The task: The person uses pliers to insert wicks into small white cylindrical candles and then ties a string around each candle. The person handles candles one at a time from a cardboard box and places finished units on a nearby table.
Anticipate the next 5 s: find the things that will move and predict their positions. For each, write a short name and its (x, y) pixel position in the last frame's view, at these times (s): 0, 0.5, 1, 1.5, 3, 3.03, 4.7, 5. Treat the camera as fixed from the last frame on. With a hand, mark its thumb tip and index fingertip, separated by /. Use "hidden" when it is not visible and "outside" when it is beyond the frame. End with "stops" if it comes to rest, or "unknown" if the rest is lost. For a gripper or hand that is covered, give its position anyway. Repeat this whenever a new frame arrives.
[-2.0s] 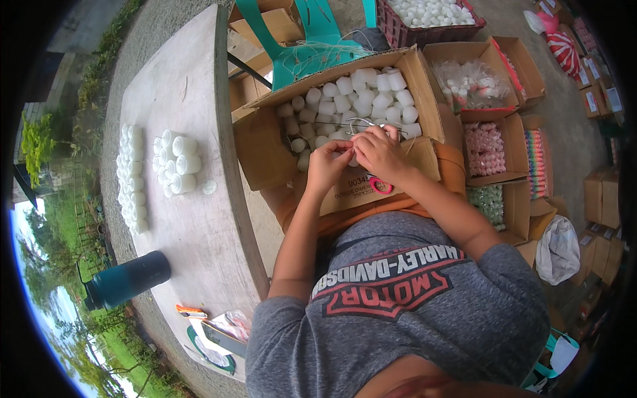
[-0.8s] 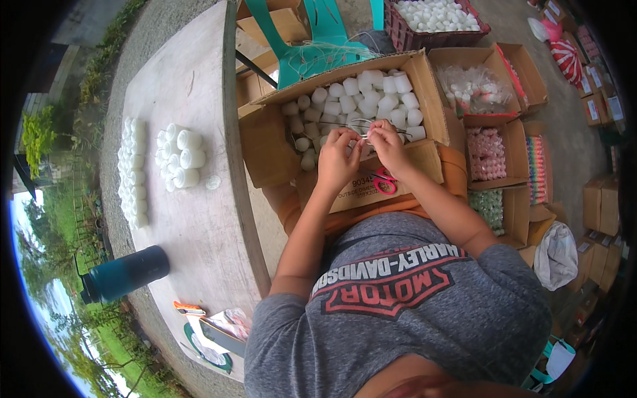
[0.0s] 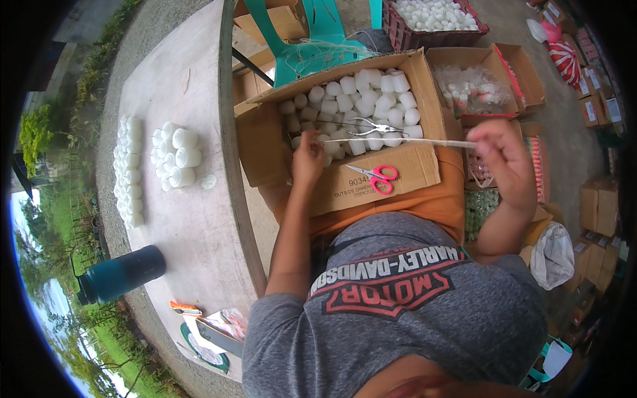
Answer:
long white wick string: (398, 140) (439, 113) (443, 113) (464, 114) (460, 147) (460, 147) (460, 162) (464, 133)
small white cylindrical candle: hidden hidden hidden hidden (325, 135) (325, 135) (310, 148) (335, 156)
left hand: (320, 143)/(320, 138) (331, 142)/(334, 138) (335, 144)/(335, 141) (350, 152)/(348, 148) (305, 131)/(323, 121) (306, 131)/(321, 121) (323, 141)/(320, 138) (334, 152)/(334, 154)
right hand: (479, 154)/(470, 139) (508, 93)/(499, 80) (527, 94)/(518, 77) (562, 126)/(559, 89) (363, 172)/(371, 169) (362, 172)/(370, 170) unknown

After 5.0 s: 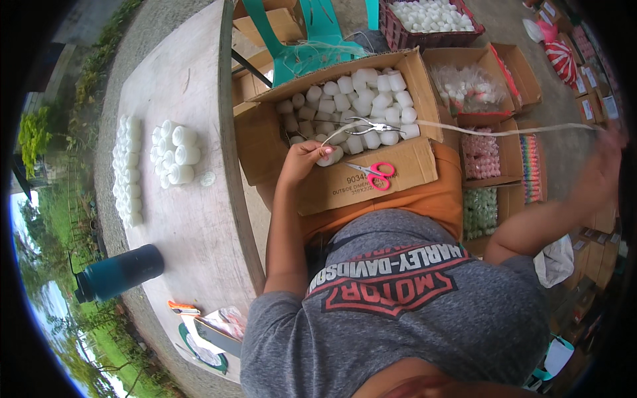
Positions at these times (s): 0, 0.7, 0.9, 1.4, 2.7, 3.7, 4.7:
long white wick string: (458, 129) (425, 138) (425, 137) (426, 137) (421, 137) (358, 152) (472, 168)
small white cylindrical candle: (331, 155) (323, 156) (345, 154) (347, 152) (350, 150) (343, 151) (342, 151)
left hand: (330, 151)/(331, 154) (326, 135)/(333, 133) (340, 144)/(343, 140) (342, 144)/(346, 145) (345, 143)/(335, 133) (344, 149)/(346, 145) (341, 148)/(343, 145)

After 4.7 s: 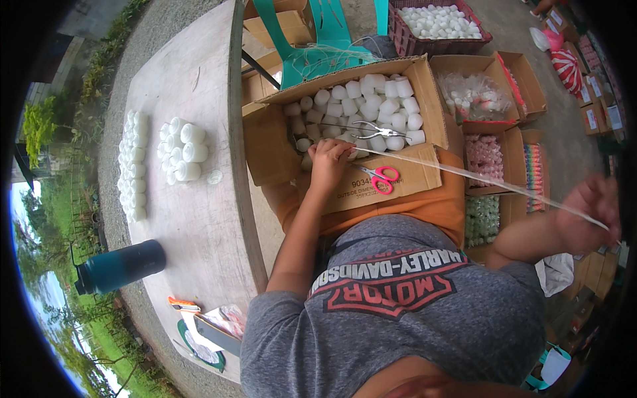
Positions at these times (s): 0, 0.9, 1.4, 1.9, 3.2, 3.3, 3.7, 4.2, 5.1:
long white wick string: (478, 177) (487, 170) (488, 167) (438, 151) (437, 151) (441, 157) (402, 159) (402, 163) (369, 133)
small white cylindrical candle: (350, 154) (364, 152) (364, 152) (364, 152) hidden hidden hidden hidden hidden
small white cylindrical candle: hidden hidden hidden (339, 140) (340, 151) (345, 152) (346, 151) (353, 156) (334, 149)
left hand: (349, 151)/(351, 149) (334, 152)/(330, 134) (338, 151)/(343, 134) (325, 148)/(341, 122) (337, 168)/(326, 128) (347, 170)/(330, 128) (351, 169)/(329, 128) (357, 175)/(337, 137) (326, 159)/(326, 125)

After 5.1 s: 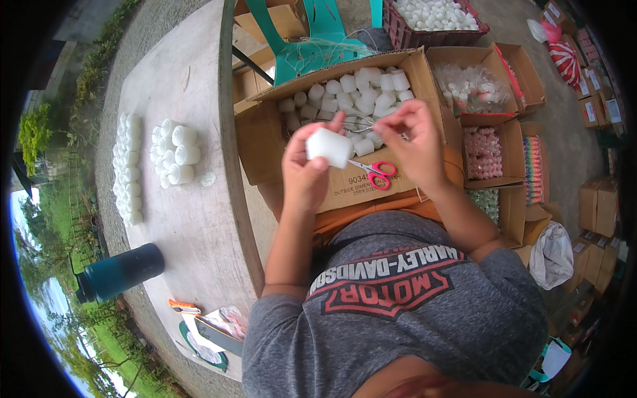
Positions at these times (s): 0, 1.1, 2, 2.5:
long white wick string: (364, 129) (357, 189) (314, 155) (419, 144)
small white cylindrical candle: (328, 147) (289, 131) (295, 127) (354, 142)
thin metal rod: hidden (352, 96) (334, 139) (327, 126)
left hand: (320, 158)/(320, 122) (275, 131)/(293, 122) (281, 128)/(291, 114) (351, 144)/(343, 118)
right hand: (375, 131)/(392, 116) (357, 83)/(352, 83) (371, 157)/(363, 148) (371, 158)/(376, 146)

